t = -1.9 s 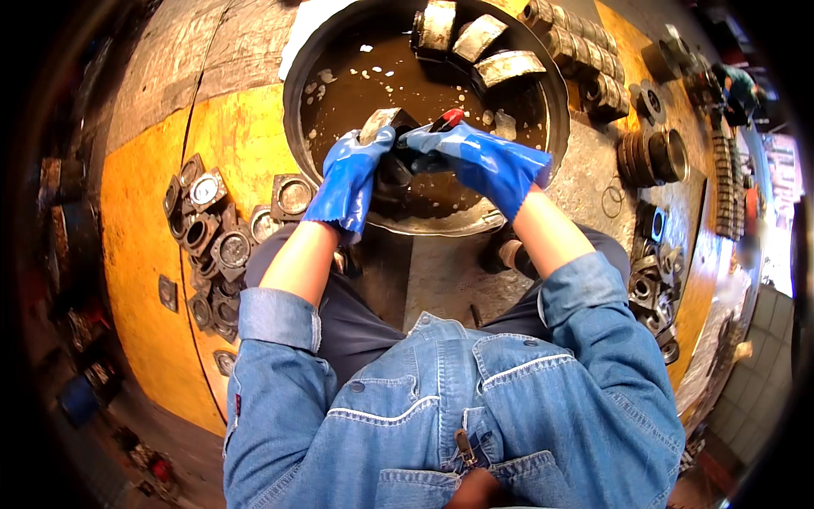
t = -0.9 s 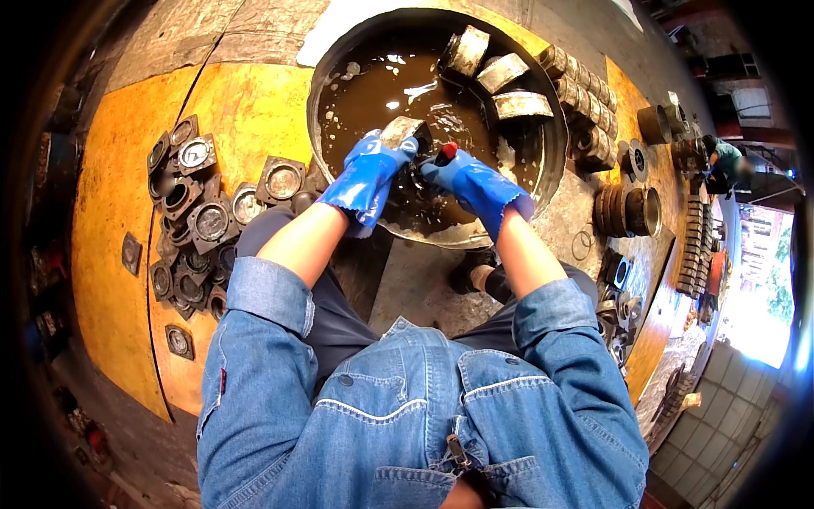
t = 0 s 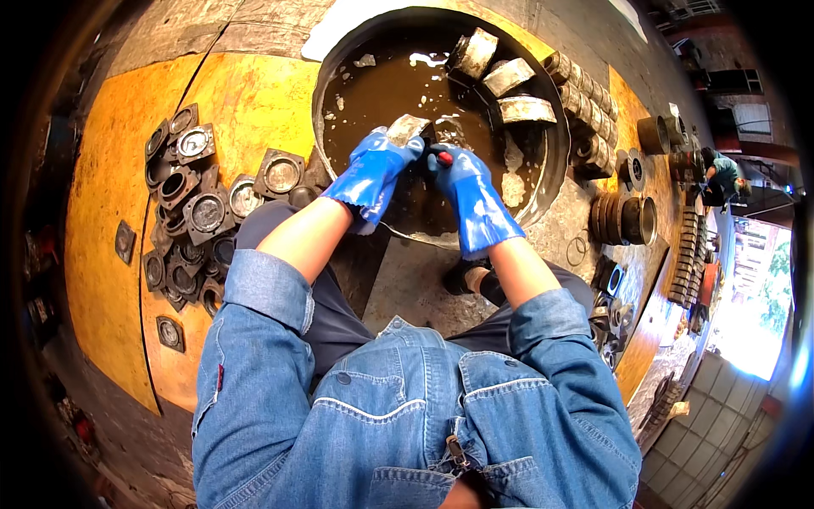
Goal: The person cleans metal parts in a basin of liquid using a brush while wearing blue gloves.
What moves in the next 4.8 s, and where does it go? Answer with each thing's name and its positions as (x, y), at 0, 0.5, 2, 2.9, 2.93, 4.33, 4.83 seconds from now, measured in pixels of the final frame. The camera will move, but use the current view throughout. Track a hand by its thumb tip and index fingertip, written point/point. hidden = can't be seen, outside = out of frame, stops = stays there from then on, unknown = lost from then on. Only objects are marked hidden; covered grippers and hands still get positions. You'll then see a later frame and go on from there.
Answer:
metal housing block with round bore: (410, 143) (408, 143) (425, 160) (415, 164) (416, 163) (411, 165) (426, 167)
brush with red-tipped handle: (440, 159) (458, 178) (471, 168) (468, 169) (469, 168) (462, 139) (498, 141)
left hand: (413, 141)/(400, 134) (416, 145)/(401, 138) (410, 138)/(396, 118) (390, 85)/(397, 94) (387, 85)/(392, 94) (409, 174)/(420, 170) (425, 161)/(439, 168)
right hand: (429, 160)/(432, 154) (453, 166)/(449, 170) (455, 161)/(457, 173) (458, 166)/(454, 174) (453, 165)/(449, 172) (452, 131)/(438, 143) (503, 134)/(484, 133)

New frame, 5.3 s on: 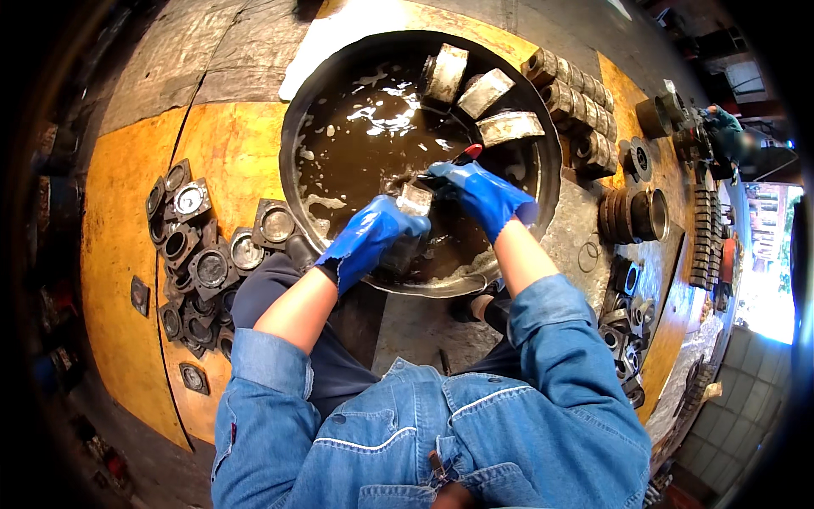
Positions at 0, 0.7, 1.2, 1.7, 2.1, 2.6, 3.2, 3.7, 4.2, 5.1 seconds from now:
metal housing block with round bore: (410, 214) (415, 213) (422, 212) (391, 204) (378, 194) (374, 196) (366, 190) (375, 196) stops
brush with red-tipped handle: (448, 171) (448, 162) (454, 179) (451, 171) (443, 177) (440, 176) (391, 216) (410, 225) (424, 203) (418, 223)
left hand: (426, 224)/(415, 230) (423, 236)/(396, 221) (433, 234)/(421, 228) (399, 202)/(399, 193) (375, 186)/(371, 178) (372, 183)/(371, 185) (350, 168)/(359, 182) (364, 169)/(376, 176) stops
right hand: (439, 168)/(430, 174) (446, 161)/(434, 159) (436, 184)/(437, 191) (457, 160)/(443, 162) (445, 165)/(439, 169) (436, 173)/(435, 178) (371, 216)/(369, 211) (407, 226)/(399, 222) (410, 201)/(410, 216) (406, 221)/(396, 203)

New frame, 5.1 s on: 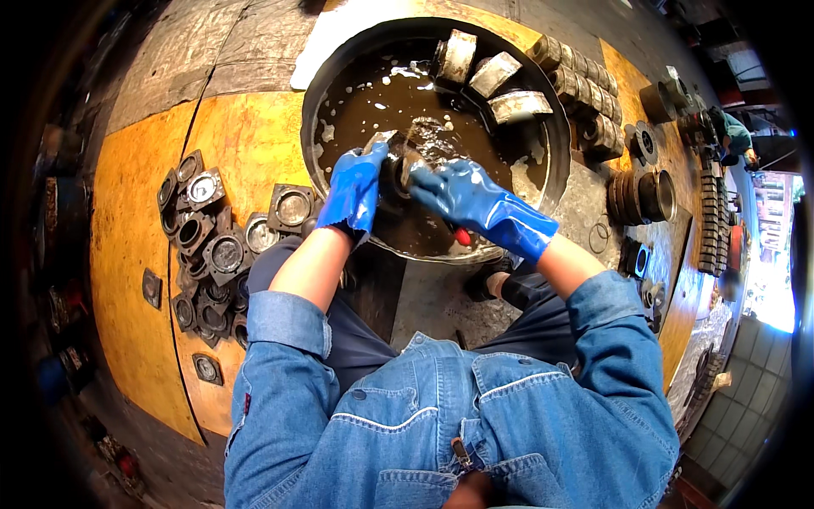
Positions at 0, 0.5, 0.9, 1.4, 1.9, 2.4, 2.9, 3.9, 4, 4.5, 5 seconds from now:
metal housing block with round bore: (392, 169) (399, 170) (397, 170) (394, 171) (397, 171) (397, 172) (394, 171) (399, 172) (400, 173) (408, 167) (425, 180)
brush with red-tipped handle: (435, 197) (441, 165) (471, 182) (447, 143) (451, 197) (469, 166) (456, 158) (455, 153) (459, 148) (466, 192) (464, 182)
left hand: (384, 142)/(389, 155) (387, 143)/(390, 156) (376, 140)/(388, 155) (369, 145)/(375, 163) (375, 146)/(383, 151) (380, 156)/(387, 144) (379, 146)/(385, 152) (382, 145)/(386, 154) (384, 140)/(391, 156) (417, 145)/(389, 137) (447, 158)/(426, 150)
right hand: (423, 195)/(413, 179) (428, 172)/(428, 174) (465, 177)/(461, 176) (441, 136)/(431, 140) (436, 219)/(436, 206) (459, 162)/(454, 164) (458, 158)/(453, 162) (449, 156)/(447, 152) (452, 147)/(448, 146) (450, 196)/(452, 205) (457, 171)/(449, 171)

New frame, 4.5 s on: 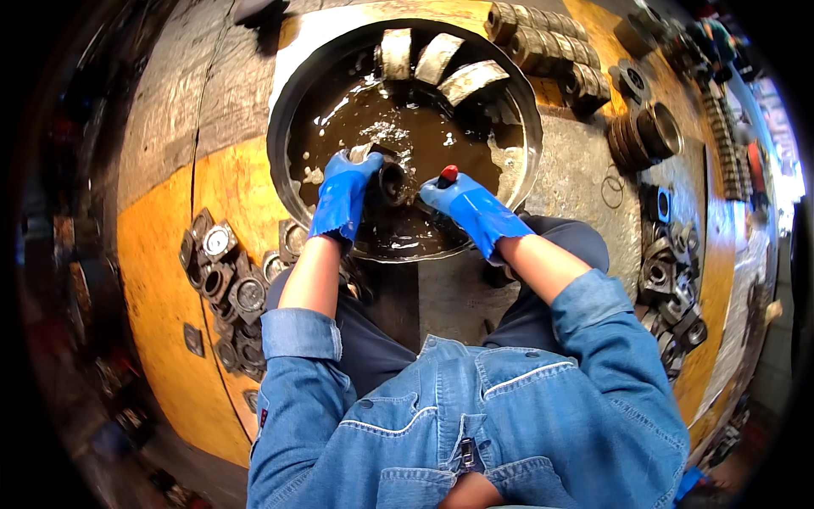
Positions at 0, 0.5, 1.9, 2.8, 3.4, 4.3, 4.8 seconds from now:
metal housing block with round bore: (382, 176) (399, 184) (385, 201) (390, 188) (373, 192) (370, 201) (382, 194)
brush with red-tipped handle: (443, 183) (438, 174) (452, 161) (428, 156) (454, 155) (415, 181) (432, 159)
left hand: (380, 153)/(357, 152) (412, 156)/(394, 154) (374, 230)/(361, 188) (404, 206)/(385, 174) (373, 224)/(342, 212) (369, 228)/(343, 215) (352, 198)/(353, 211)
right hand: (427, 193)/(434, 200) (426, 166)/(421, 168) (439, 167)/(437, 168) (411, 152)/(410, 144) (445, 159)/(437, 169) (409, 173)/(405, 171) (428, 162)/(432, 165)

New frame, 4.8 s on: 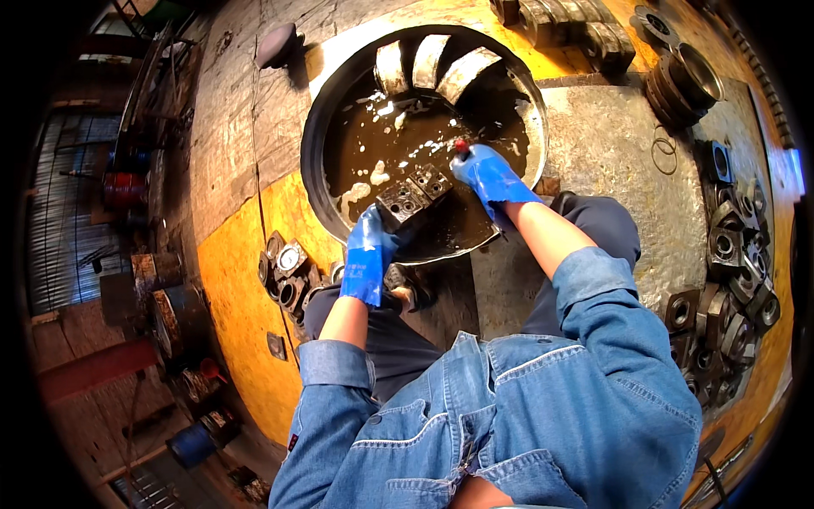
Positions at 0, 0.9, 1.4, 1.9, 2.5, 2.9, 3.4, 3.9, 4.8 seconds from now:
brush with red-tipped handle: (459, 157) (418, 183) (422, 166) (420, 175) (429, 140) (429, 157) (457, 153) (431, 138) (478, 155)
left hand: (385, 207)/(391, 218) (417, 227)/(388, 217) (416, 227)/(391, 212) (417, 227)/(392, 211) (415, 230)/(393, 212) (420, 226)/(396, 206) (413, 230)/(391, 207) stops
right hand: (454, 161)/(462, 163) (410, 182)/(417, 181) (412, 173)/(419, 171) (416, 179)/(420, 175) (429, 140)/(431, 148) (414, 168)/(428, 179) (448, 165)/(459, 167) (433, 140)/(432, 155) (473, 163)/(479, 166)

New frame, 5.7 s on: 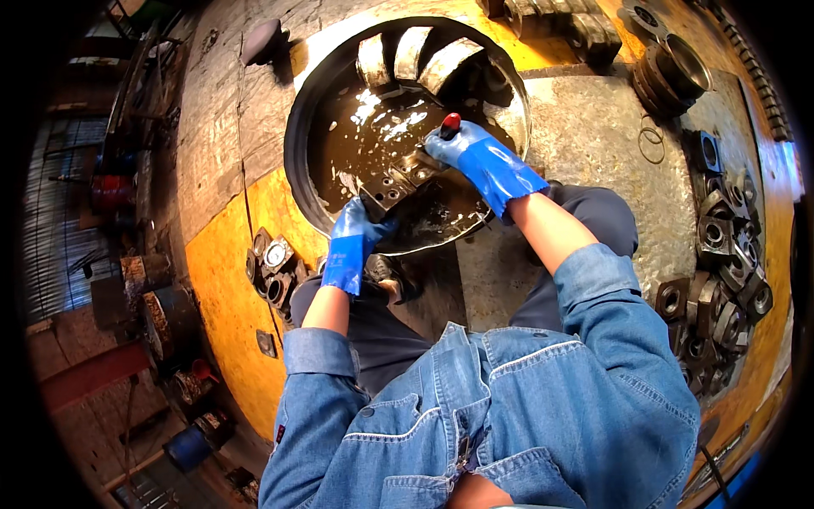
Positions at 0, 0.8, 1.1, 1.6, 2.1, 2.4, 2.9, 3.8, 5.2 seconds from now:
metal housing block with round bore: (397, 186) (392, 193) (384, 201) (398, 180) (406, 167) (403, 160) (405, 166) (430, 195) (433, 216)
brush with red-tipped handle: (438, 143) (417, 157) (395, 173) (471, 137) (500, 137) (500, 137) (500, 137) (500, 137) hidden
left hand: (395, 223)/(375, 211) (402, 219)/(379, 202) (400, 218)/(383, 199) (396, 215)/(377, 193) (417, 185)/(402, 183) (421, 175)/(419, 178) (402, 165)/(410, 173) (392, 145)/(415, 142) (392, 159)/(413, 161)
right hand: (425, 142)/(434, 150) (410, 165)/(420, 175) (383, 180)/(381, 181) (458, 143)/(470, 141) (442, 175)/(447, 176) (421, 201)/(427, 190) (428, 204)/(407, 208) (391, 178)/(438, 174) (388, 212)/(444, 183)

